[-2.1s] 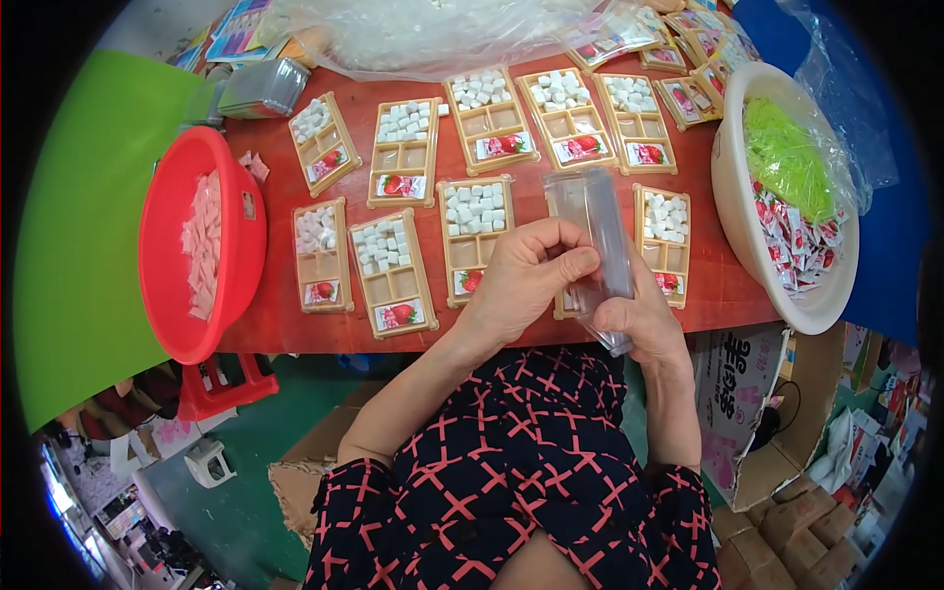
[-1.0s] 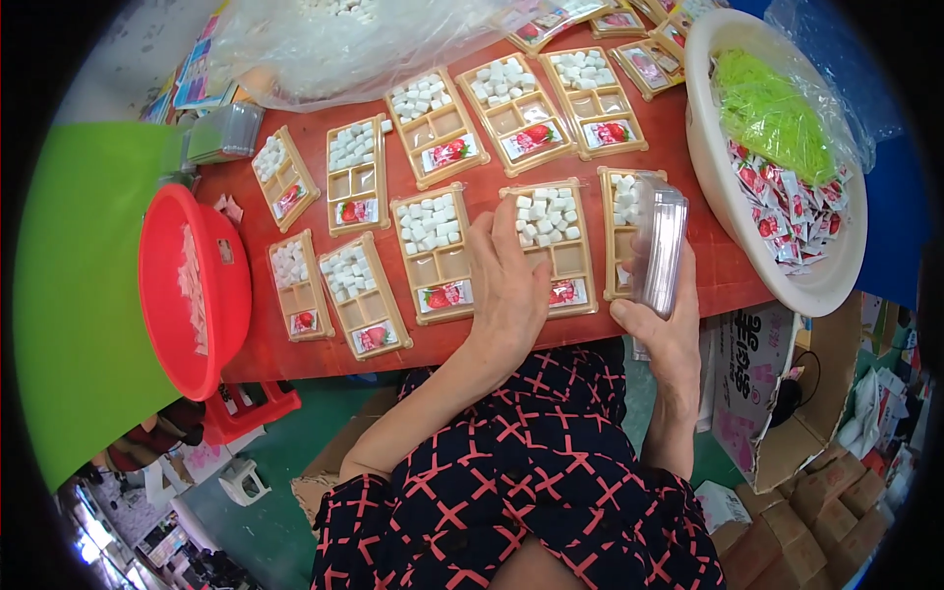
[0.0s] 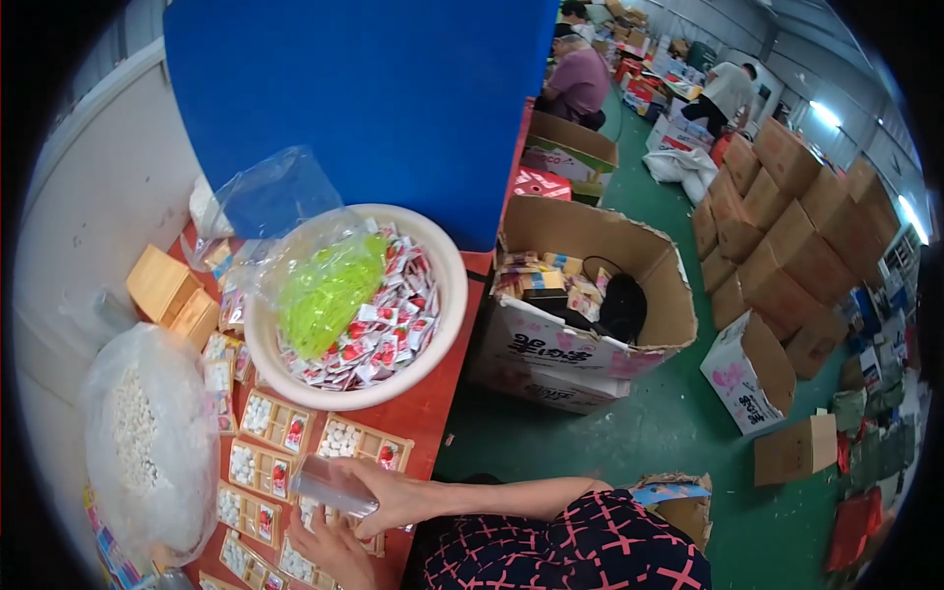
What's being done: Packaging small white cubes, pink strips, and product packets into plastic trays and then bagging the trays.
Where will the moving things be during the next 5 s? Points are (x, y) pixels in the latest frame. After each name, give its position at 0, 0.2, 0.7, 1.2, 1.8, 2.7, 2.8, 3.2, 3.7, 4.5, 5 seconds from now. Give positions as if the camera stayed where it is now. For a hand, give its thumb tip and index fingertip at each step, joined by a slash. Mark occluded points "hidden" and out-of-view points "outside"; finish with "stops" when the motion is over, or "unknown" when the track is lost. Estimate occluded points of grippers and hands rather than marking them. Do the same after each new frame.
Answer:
stack of clear plastic lids: (335, 487) (335, 500) (353, 498) (391, 479) (390, 494) (388, 484) (385, 485) (386, 485) (392, 459) (423, 427) (426, 428)
clear plastic lid: hidden hidden hidden hidden hidden (364, 505) (363, 508) (362, 508) (361, 494) (358, 453) (359, 450)
left hand: (333, 525)/(316, 509) (346, 519)/(341, 505) (351, 506)/(353, 496) (405, 503)/(398, 491) (395, 506)/(390, 499) (396, 499)/(398, 495) (392, 497)/(397, 493) (387, 497)/(392, 492) (385, 493)/(380, 487) (359, 458)/(323, 456) (394, 451)/(364, 427)
right hand: (364, 533)/(335, 464) (368, 542)/(332, 471) (387, 543)/(335, 486) (419, 527)/(369, 470) (413, 534)/(364, 481) (418, 526)/(376, 473) (417, 522)/(378, 476) (414, 523)/(376, 474) (411, 508)/(384, 432) (426, 476)/(418, 402) (429, 476)/(420, 406)

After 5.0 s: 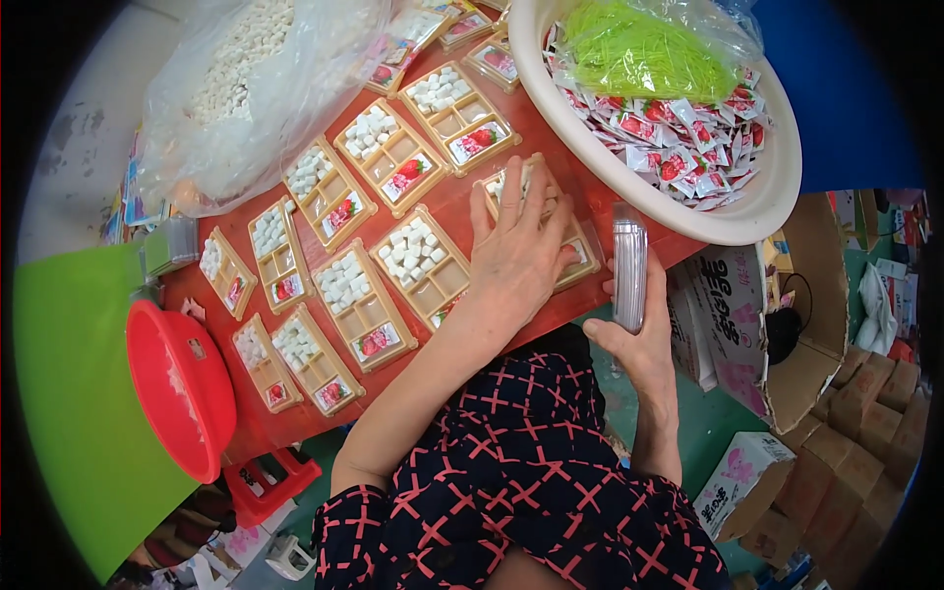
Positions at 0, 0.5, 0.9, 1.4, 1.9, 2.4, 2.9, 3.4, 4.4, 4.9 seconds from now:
stack of clear plastic lids: (628, 273) (625, 270) (622, 268) (529, 236) (312, 284) (351, 240) (371, 241) (378, 239) (410, 231) (391, 243)
large plastic bag of white cubes: (258, 88) (258, 88) (258, 88) (258, 88) (258, 88) (258, 88) (258, 88) (256, 84) (270, 69) (268, 64)
left hand: (563, 253)/(561, 202) (540, 245)/(527, 188) (567, 246)/(558, 189) (513, 241)/(493, 196) (304, 304)/(309, 292) (277, 222)/(270, 213) (265, 205)/(259, 199) (238, 191)/(222, 186) (217, 168)/(218, 164) (266, 248)/(262, 246)

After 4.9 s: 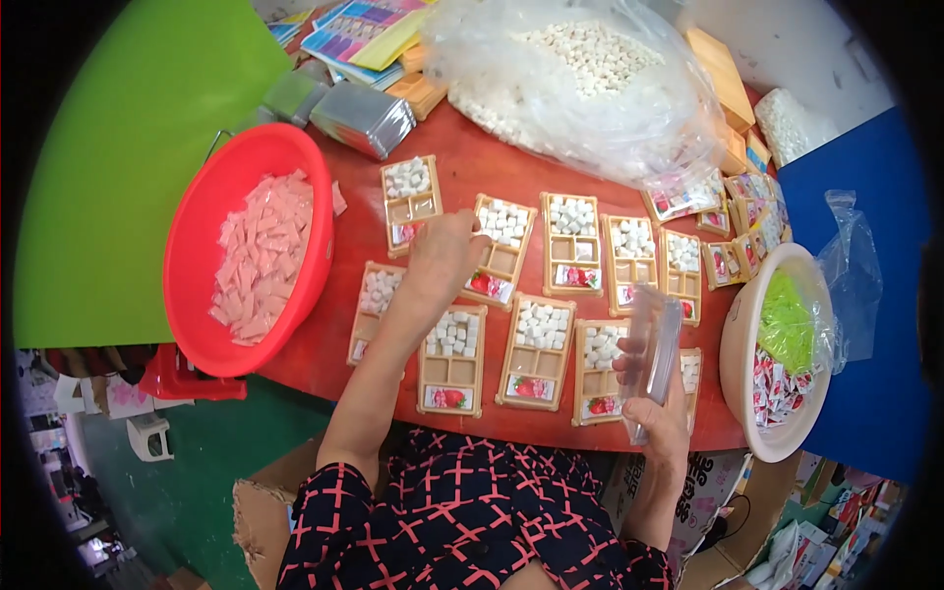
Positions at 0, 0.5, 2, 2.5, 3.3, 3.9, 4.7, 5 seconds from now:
stack of clear plastic lids: (652, 355) (663, 381) (650, 372) (638, 394) (638, 386) (497, 276) (515, 287) (543, 282)
pinch of small white cubes: hidden hidden (505, 195) (494, 217) stops
left hand: (480, 230)/(472, 222) (584, 69)/(589, 68) (502, 186)/(505, 178) (491, 215)/(492, 205) (543, 108)/(535, 89) (498, 291)/(503, 288) (524, 293)/(527, 298) (521, 286)/(527, 296)
right hand: (629, 404)/(652, 323) (640, 431)/(657, 361) (634, 426)/(644, 350) (614, 449)/(633, 371) (609, 442)/(632, 361) (477, 332)/(494, 254) (531, 340)/(503, 278) (538, 320)/(523, 270)

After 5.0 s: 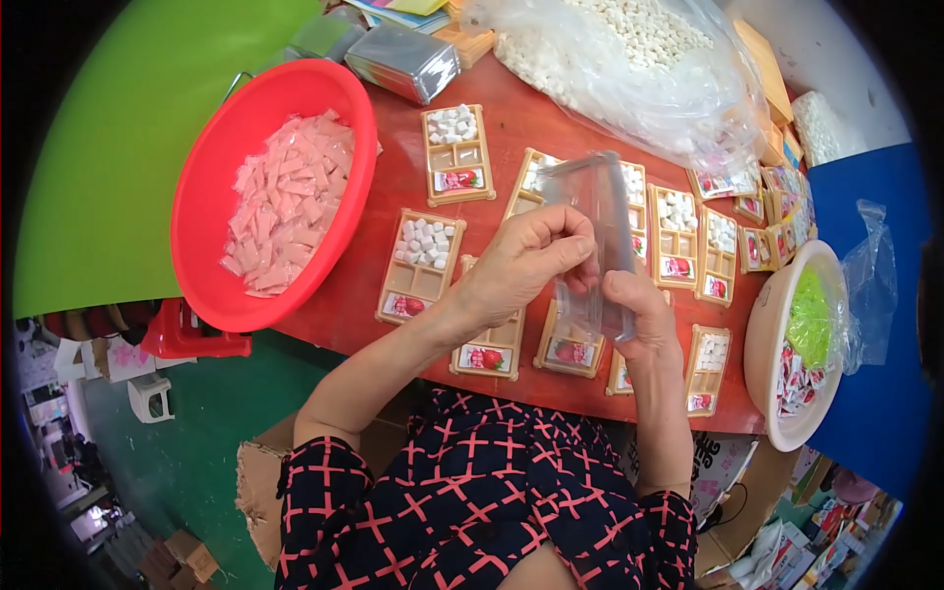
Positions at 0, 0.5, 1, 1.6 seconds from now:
stack of clear plastic lids: (608, 240) (635, 199) (647, 240) (646, 250)
clear plastic lid: (572, 248) (535, 202) (448, 145) (447, 154)
left hand: (588, 242)/(592, 253) (529, 180)/(517, 145) (456, 140)/(413, 110) (445, 148)/(432, 108)
right hand: (610, 278)/(580, 227) (587, 234)/(622, 183) (622, 274)/(633, 226) (625, 285)/(632, 233)

